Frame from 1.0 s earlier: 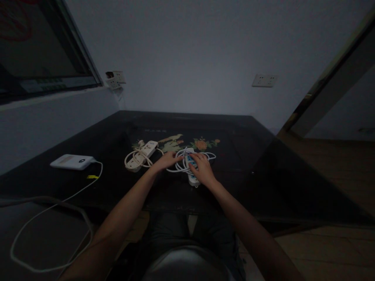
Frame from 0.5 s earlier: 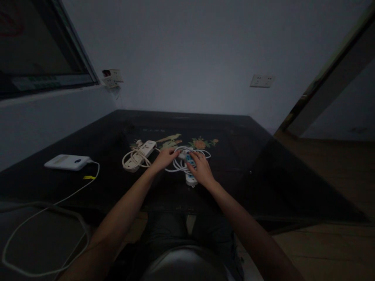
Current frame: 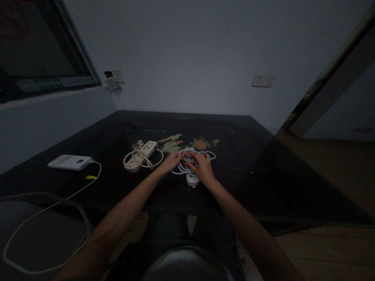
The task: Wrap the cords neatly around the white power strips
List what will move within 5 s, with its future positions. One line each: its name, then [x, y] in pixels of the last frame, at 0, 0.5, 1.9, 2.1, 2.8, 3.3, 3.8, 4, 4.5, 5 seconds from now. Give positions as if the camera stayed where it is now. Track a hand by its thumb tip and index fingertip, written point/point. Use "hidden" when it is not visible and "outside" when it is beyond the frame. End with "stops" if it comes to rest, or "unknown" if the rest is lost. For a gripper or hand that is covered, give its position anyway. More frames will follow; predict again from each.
white power strip with blue sockets: [191, 167] [191, 167] [191, 166] [192, 166] [192, 164] [191, 163] [191, 170] [192, 171] [193, 179] [185, 155]
left hand: [186, 154]/[188, 158] [187, 154]/[186, 158] [188, 162]/[188, 160] [189, 163]/[191, 159] [187, 151]/[192, 155] [195, 164]/[195, 153] [193, 173]/[199, 162] [193, 176]/[200, 165] [193, 185]/[203, 173] [186, 155]/[185, 143]
right hand: [186, 163]/[186, 155] [201, 153]/[199, 146] [202, 160]/[206, 148] [202, 162]/[204, 149] [201, 160]/[203, 146] [203, 154]/[213, 137] [211, 152]/[222, 136] [211, 155]/[214, 138] [202, 158]/[203, 143] [196, 155]/[193, 156]

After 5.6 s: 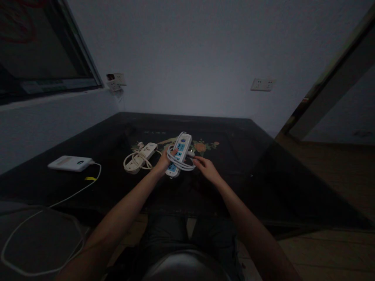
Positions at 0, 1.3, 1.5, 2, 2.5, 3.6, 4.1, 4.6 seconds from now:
white power strip with blue sockets: [179, 155] [185, 159] [185, 162] [184, 167] [177, 165] [167, 165] [164, 159] [162, 156]
left hand: [180, 149]/[181, 147] [186, 156]/[186, 150] [186, 160]/[189, 152] [187, 166]/[191, 158] [185, 159]/[186, 153] [161, 175]/[165, 166] [136, 164]/[141, 162] [139, 157]/[137, 153]
right hand: [193, 161]/[191, 158] [195, 163]/[195, 155] [197, 161]/[196, 151] [191, 143]/[188, 141] [172, 144]/[171, 139] [175, 163]/[175, 153] [171, 153]/[170, 143] [167, 154]/[171, 142]

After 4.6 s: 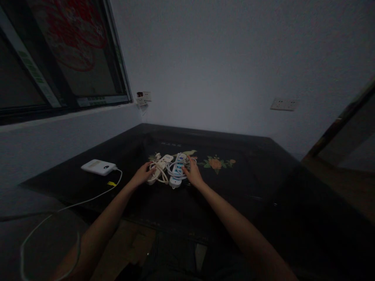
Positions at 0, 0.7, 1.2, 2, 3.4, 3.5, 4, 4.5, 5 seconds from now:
left hand: [156, 169]/[154, 164] [181, 159]/[183, 162] [217, 177]/[217, 184] [219, 179]/[220, 187] stops
right hand: [183, 168]/[187, 157] [199, 164]/[197, 160] [215, 171]/[208, 177] [215, 174]/[211, 178] stops

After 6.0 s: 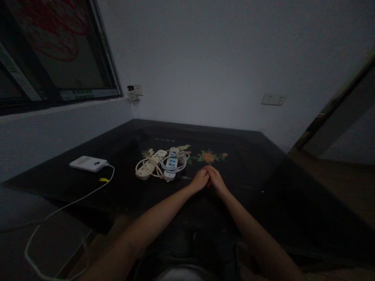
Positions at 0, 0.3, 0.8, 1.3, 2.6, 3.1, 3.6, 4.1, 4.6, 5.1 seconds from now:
left hand: [210, 172]/[213, 179] [210, 172]/[212, 180] [210, 173]/[212, 180] [211, 173]/[212, 181] [211, 173]/[212, 181] [210, 173]/[212, 180] [210, 173]/[212, 181] [203, 164]/[203, 170] [171, 152]/[172, 151] [173, 154]/[172, 153]
right hand: [206, 167]/[203, 171] [206, 167]/[203, 172] [206, 168]/[203, 172] [206, 168]/[203, 172] [206, 168]/[203, 172] [206, 168]/[203, 172] [206, 168]/[204, 172] [207, 164]/[203, 168] [182, 165]/[185, 158] [177, 166]/[182, 156]

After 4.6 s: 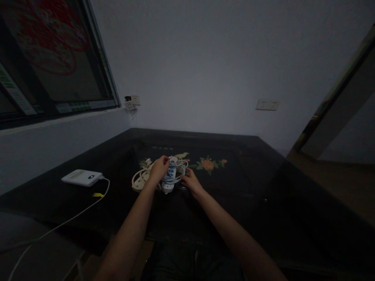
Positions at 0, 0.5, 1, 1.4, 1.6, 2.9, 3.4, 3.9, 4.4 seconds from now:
white power strip with blue sockets: [171, 174] [172, 175] [195, 183] [204, 190] stops
left hand: [169, 162]/[170, 161] [171, 164]/[170, 163] [189, 171]/[193, 173] [195, 176]/[200, 176] [194, 176]/[199, 175] [196, 180]/[197, 180] [196, 184]/[197, 178] [195, 183]/[197, 177] [196, 176]/[197, 177]
right hand: [181, 176]/[184, 168] [175, 177]/[180, 166] [200, 185]/[205, 172] [209, 193]/[214, 179] [210, 195]/[214, 181] [209, 179]/[209, 174] [212, 178]/[216, 172] [214, 176]/[219, 169] [216, 174]/[221, 169]

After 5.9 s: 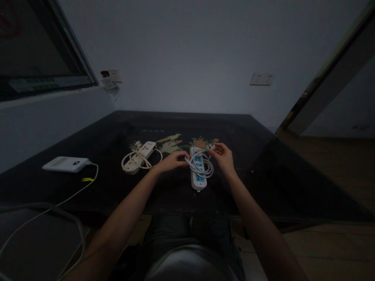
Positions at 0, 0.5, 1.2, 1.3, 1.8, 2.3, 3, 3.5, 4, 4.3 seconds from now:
left hand: [190, 164]/[190, 162] [191, 164]/[189, 161] [192, 160]/[190, 158] [192, 159]/[190, 158] [192, 158]/[189, 157] [191, 159]/[188, 157] [188, 171]/[188, 167] [191, 166]/[192, 165] [202, 147]/[198, 143] [198, 147]/[196, 147]
right hand: [208, 150]/[212, 146] [196, 161]/[198, 155] [196, 163]/[193, 160] [196, 163]/[194, 162] [195, 163]/[191, 163] [182, 190]/[185, 180] [222, 147]/[221, 152] [226, 141]/[219, 141] [192, 170]/[188, 167] [203, 156]/[201, 161]

